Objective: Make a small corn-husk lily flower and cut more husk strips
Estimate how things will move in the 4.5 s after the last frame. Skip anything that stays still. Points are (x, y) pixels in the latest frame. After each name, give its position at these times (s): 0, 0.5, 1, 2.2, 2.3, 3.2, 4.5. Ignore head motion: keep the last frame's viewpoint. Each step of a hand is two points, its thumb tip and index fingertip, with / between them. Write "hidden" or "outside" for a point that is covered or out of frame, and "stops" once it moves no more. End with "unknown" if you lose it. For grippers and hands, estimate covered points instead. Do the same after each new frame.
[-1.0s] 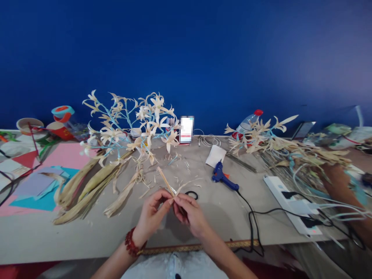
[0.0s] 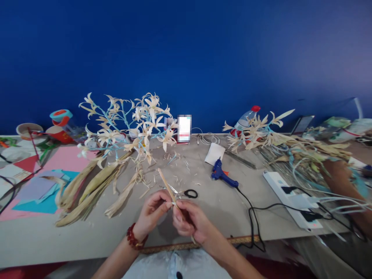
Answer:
thin corn-husk strip: (176, 205) (180, 192) (180, 194) (175, 193) (175, 195) (181, 190) (173, 205)
right hand: (178, 201)/(180, 217) (172, 200)/(174, 216) (174, 201)/(176, 214) (174, 202)/(176, 219) (175, 203)/(177, 220) (178, 198)/(176, 209) (174, 201)/(174, 223)

